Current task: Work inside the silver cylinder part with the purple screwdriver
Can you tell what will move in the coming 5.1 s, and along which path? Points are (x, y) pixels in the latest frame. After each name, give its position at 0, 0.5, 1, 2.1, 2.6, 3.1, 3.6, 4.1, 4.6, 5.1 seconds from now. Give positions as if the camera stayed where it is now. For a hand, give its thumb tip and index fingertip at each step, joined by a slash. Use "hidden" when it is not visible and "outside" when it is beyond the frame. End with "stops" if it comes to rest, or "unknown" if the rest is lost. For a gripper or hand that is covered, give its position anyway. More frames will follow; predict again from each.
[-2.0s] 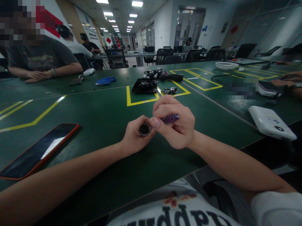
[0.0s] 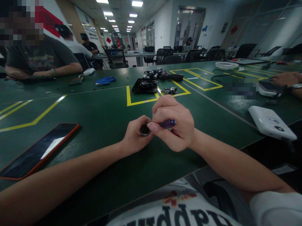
silver cylinder part: (145, 129) (144, 131) (144, 131) (146, 130) (146, 130) (146, 131) (145, 134) (134, 128) (131, 132) (133, 133)
purple screwdriver: (164, 125) (166, 115) (165, 116) (169, 115) (164, 118) (162, 118) (160, 117) (153, 118) (147, 128) (151, 132)
left hand: (155, 129)/(150, 129) (156, 131)/(150, 129) (156, 131)/(149, 132) (157, 131)/(151, 131) (157, 131)/(152, 130) (157, 131)/(151, 133) (156, 133)/(152, 133) (142, 128)/(140, 128) (138, 131)/(135, 132) (139, 132)/(137, 132)
right hand: (152, 126)/(156, 131) (153, 117)/(158, 124) (152, 118)/(156, 124) (154, 118)/(159, 124) (152, 120)/(157, 126) (150, 120)/(155, 127) (148, 123)/(155, 125) (145, 122)/(147, 122) (142, 131)/(141, 130) (145, 135)/(146, 135)

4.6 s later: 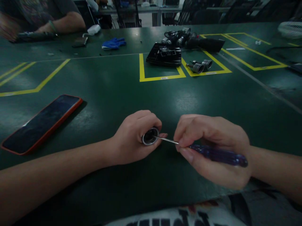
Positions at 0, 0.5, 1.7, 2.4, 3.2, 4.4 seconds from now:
silver cylinder part: (150, 136) (154, 139) stops
purple screwdriver: (204, 151) (214, 163) (218, 167) (217, 170) (222, 177) (206, 187)
left hand: (163, 137)/(157, 137) (166, 138)/(161, 139) (164, 138)/(160, 140) stops
right hand: (182, 150)/(187, 156) (189, 163)/(201, 174) (192, 161)/(201, 176) (194, 165)/(202, 177) (199, 170)/(212, 192) (196, 183)/(193, 191)

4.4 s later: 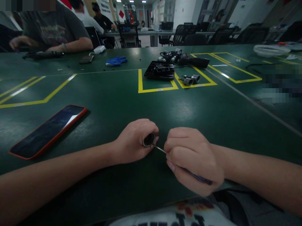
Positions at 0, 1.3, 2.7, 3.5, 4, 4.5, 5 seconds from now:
purple screwdriver: (183, 168) (185, 158) (180, 130) (179, 130) stops
right hand: (176, 165)/(175, 173) (176, 157)/(177, 169) (173, 135)/(178, 135) (175, 133)/(179, 132) (174, 129)/(179, 129) (177, 129)/(180, 128) (171, 133)/(176, 133)

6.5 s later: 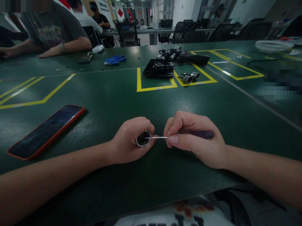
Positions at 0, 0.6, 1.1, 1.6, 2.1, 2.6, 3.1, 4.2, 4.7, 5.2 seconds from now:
silver cylinder part: (143, 138) (137, 143) (137, 145) (138, 146) (140, 144) stops
purple screwdriver: (181, 135) (152, 127) (155, 146) (140, 140) (144, 135) (156, 134) (153, 138) (158, 140) (160, 140) (163, 137)
left hand: (154, 137)/(149, 140) (154, 140)/(153, 139) (154, 145)/(147, 145) (154, 145)/(153, 144) (156, 145)/(155, 143) (157, 148)/(154, 142) (157, 145)/(155, 144) (156, 145)/(153, 144) (157, 145)/(152, 144) (159, 147)/(152, 144)
right hand: (169, 139)/(178, 143) (128, 143)/(145, 147) (131, 157)/(136, 170) (118, 153)/(136, 166) (117, 148)/(137, 162) (132, 145)/(143, 158) (127, 152)/(141, 161) (131, 153)/(137, 161) (132, 153)/(144, 163) (136, 149)/(144, 159)

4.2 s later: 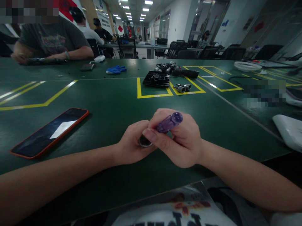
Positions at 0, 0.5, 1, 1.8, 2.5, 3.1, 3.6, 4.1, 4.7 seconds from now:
right hand: (148, 134)/(150, 141) (149, 133)/(155, 142) (152, 130)/(155, 139) (149, 134)/(153, 141) (148, 135)/(156, 144) (149, 134)/(154, 143) (149, 130)/(156, 142) (153, 128)/(159, 140) (153, 130)/(158, 141)

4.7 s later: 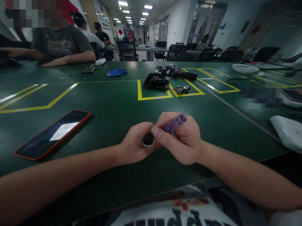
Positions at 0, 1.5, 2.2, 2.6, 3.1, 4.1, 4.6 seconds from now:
purple screwdriver: (169, 127) (172, 127) (170, 130) (171, 130) (174, 131) (171, 132) (171, 131)
right hand: (155, 131)/(160, 141) (157, 131)/(162, 141) (156, 133)/(161, 144) (156, 133)/(162, 144) (158, 134)/(161, 144) (157, 136)/(161, 145) (157, 134)/(163, 145)

